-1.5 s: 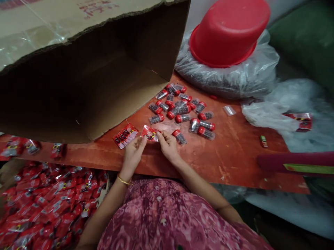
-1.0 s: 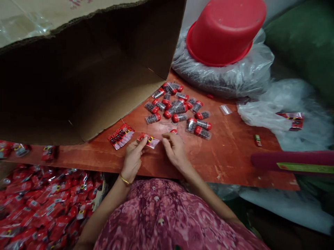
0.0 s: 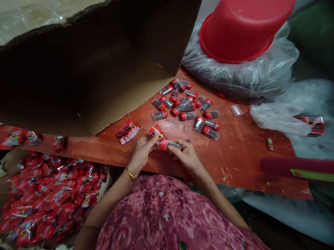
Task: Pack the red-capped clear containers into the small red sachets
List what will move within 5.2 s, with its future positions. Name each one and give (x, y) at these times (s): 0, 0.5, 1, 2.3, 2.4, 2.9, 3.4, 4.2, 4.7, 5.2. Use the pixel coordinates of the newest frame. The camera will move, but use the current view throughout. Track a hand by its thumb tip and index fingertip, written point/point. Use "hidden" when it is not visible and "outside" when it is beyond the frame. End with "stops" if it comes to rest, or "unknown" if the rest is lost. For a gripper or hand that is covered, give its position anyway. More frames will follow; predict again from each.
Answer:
small red sachet: (157, 134) (150, 130) (150, 131) (88, 143) (93, 144) stops
small red sachet: hidden hidden hidden hidden hidden hidden (140, 122) (150, 130) (155, 132) (158, 134)
red-capped clear container: (170, 145) (162, 140) (160, 137) hidden hidden hidden hidden hidden hidden hidden
red-capped clear container: (198, 124) (198, 124) (198, 124) (194, 124) (193, 129) (188, 127) (189, 129) (181, 138) (176, 144) (170, 146)
left hand: (161, 135)/(160, 136) (160, 135)/(158, 135) (157, 134)/(158, 137) (93, 146)/(97, 142) (97, 149)/(104, 143) (135, 128)/(134, 125) (141, 128)/(142, 123) (153, 127)/(149, 133) (159, 130)/(156, 134) (161, 134)/(159, 135)
right hand: (168, 147)/(168, 146) (166, 141)/(166, 141) (161, 142)/(164, 140) (191, 128)/(192, 122) (188, 132)/(187, 126) (184, 133)/(186, 128) (150, 132)/(150, 130) (178, 129)/(180, 126) (183, 143)/(176, 142) (175, 143)/(170, 144)

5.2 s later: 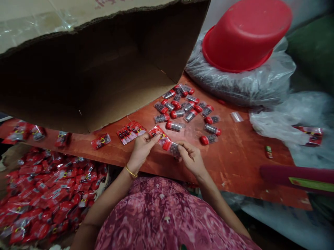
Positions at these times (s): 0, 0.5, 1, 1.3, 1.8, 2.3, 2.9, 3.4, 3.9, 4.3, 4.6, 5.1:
small red sachet: (160, 135) (156, 132) (154, 132) (154, 135) (84, 143) (84, 139) stops
small red sachet: hidden hidden hidden hidden hidden (138, 128) (153, 126) (168, 134) (167, 134) (168, 137) (166, 139) (159, 132)
red-capped clear container: (172, 147) (164, 142) (160, 140) hidden hidden hidden hidden hidden hidden hidden hidden hidden
red-capped clear container: (209, 139) (209, 139) (209, 139) (209, 139) (209, 139) (209, 139) (209, 139) (209, 139) (209, 139) (188, 152) (181, 148) (170, 144)
left hand: (163, 136)/(161, 136) (163, 136)/(162, 140) (159, 134)/(160, 144) (162, 141)/(161, 145) (92, 143)/(94, 139) (143, 132)/(143, 128) (153, 135)/(150, 125) (168, 135)/(166, 137) (167, 133)/(165, 137) (170, 136)/(168, 139) (170, 139)/(168, 138) (167, 137)/(164, 137)
right hand: (176, 145)/(171, 146) (170, 145)/(165, 142) (163, 146)/(161, 143) (158, 144)/(163, 147) (195, 136)/(199, 132) (161, 132)/(161, 128) (158, 131)/(155, 136) (173, 138)/(169, 144) (205, 141)/(208, 138) (181, 156)/(181, 150) (174, 152)/(175, 148) (172, 143)/(172, 145)

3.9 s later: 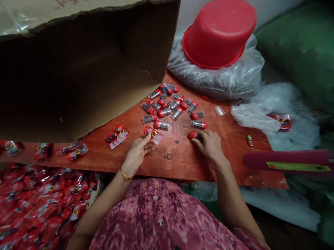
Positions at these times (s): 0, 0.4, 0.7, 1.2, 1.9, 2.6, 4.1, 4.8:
small red sachet: (152, 135) (152, 138) (150, 140) (143, 134) (133, 137) (124, 142) (87, 145) (87, 145)
red-capped clear container: (196, 135) (173, 150) (166, 147) (156, 144) (145, 143) hidden hidden hidden
red-capped clear container: (162, 125) (162, 125) (162, 125) (162, 125) (162, 125) (162, 125) (163, 127) (176, 138)
left hand: (153, 133)/(151, 137) (155, 136)/(154, 140) (154, 139)/(154, 139) (152, 137)/(151, 137) (143, 137)/(145, 141) (135, 145)/(139, 149) (108, 144)/(109, 147) (139, 131)/(139, 126)
right hand: (193, 137)/(196, 134) (167, 155)/(168, 149) (161, 152)/(162, 147) (158, 143)/(159, 145) (147, 147)/(148, 143) (132, 155)/(139, 155) (162, 130)/(160, 124) (149, 135)/(150, 131)

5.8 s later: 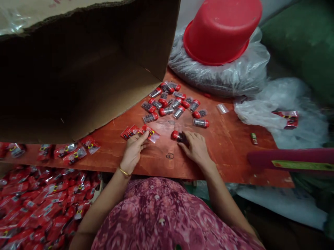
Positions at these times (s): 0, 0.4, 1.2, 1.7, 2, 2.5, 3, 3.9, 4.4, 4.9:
small red sachet: (150, 133) (155, 135) (152, 137) (149, 137) (140, 140) (97, 135) stops
small red sachet: hidden hidden hidden hidden hidden hidden (136, 131) (157, 135) (161, 131) (158, 132)
red-capped clear container: (179, 137) (174, 149) (164, 145) (159, 143) hidden hidden hidden hidden hidden hidden
red-capped clear container: (201, 123) (201, 123) (201, 123) (201, 123) (201, 123) (198, 124) (198, 124) (198, 124) (201, 123) (187, 145)
left hand: (150, 131)/(149, 134) (156, 134)/(153, 139) (164, 141)/(159, 140) (158, 139)/(155, 140) (148, 139)/(145, 140) (118, 132)/(123, 132) (138, 133)/(138, 130) (164, 136)/(161, 140) (162, 131)/(158, 134) (159, 131)/(156, 136)
right hand: (180, 141)/(181, 131) (177, 150)/(173, 150) (166, 145)/(163, 145) (161, 147)/(160, 143) (157, 141)/(160, 143) (185, 132)/(188, 131) (175, 136)/(174, 136) (164, 136)/(164, 145) (193, 121)/(205, 122) (186, 148)/(183, 143)

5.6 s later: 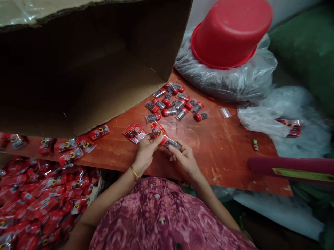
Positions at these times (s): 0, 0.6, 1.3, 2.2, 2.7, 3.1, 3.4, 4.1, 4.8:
small red sachet: (159, 131) (145, 133) (95, 141) stops
small red sachet: hidden hidden hidden (146, 128) (152, 138) (154, 135) (155, 135) (157, 138) (153, 132)
red-capped clear container: (170, 142) (153, 138) hidden hidden hidden hidden hidden hidden hidden
red-capped clear container: (153, 117) (153, 117) (160, 129) (176, 137) (176, 137) (182, 138) (187, 135) (167, 147) (161, 143)
left hand: (168, 136)/(162, 135) (154, 134)/(153, 140) (114, 132)/(124, 135) (145, 134)/(142, 128) (151, 134)/(148, 137) (153, 131)/(151, 136) (156, 131)/(153, 135) (158, 135)/(158, 138) (160, 135)/(158, 140)
right hand: (168, 146)/(166, 142) (153, 142)/(157, 143) (162, 129)/(158, 125) (151, 130)/(151, 137) (159, 133)/(158, 142) (176, 142)/(180, 136) (188, 137)/(186, 134) (173, 147)/(167, 146) (166, 142)/(162, 142)

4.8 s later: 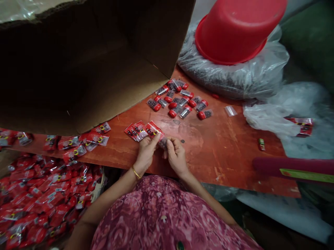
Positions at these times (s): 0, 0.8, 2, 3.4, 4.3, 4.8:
small red sachet: (154, 131) (153, 131) (147, 131) (98, 130) stops
small red sachet: hidden hidden hidden (139, 130) (151, 123) (157, 130)
red-capped clear container: (163, 142) (157, 140) (153, 141) hidden hidden hidden
red-capped clear container: (205, 115) (205, 115) (205, 115) (194, 126) (197, 125) (197, 125)
left hand: (162, 134)/(160, 139) (163, 135)/(163, 141) (152, 136)/(158, 144) (135, 130)/(135, 129) (150, 128)/(149, 126) (160, 129)/(156, 130)
right hand: (168, 140)/(164, 141) (163, 139)/(162, 142) (158, 140)/(158, 140) (187, 128)/(195, 121) (155, 126)/(153, 133) (181, 131)/(177, 129)

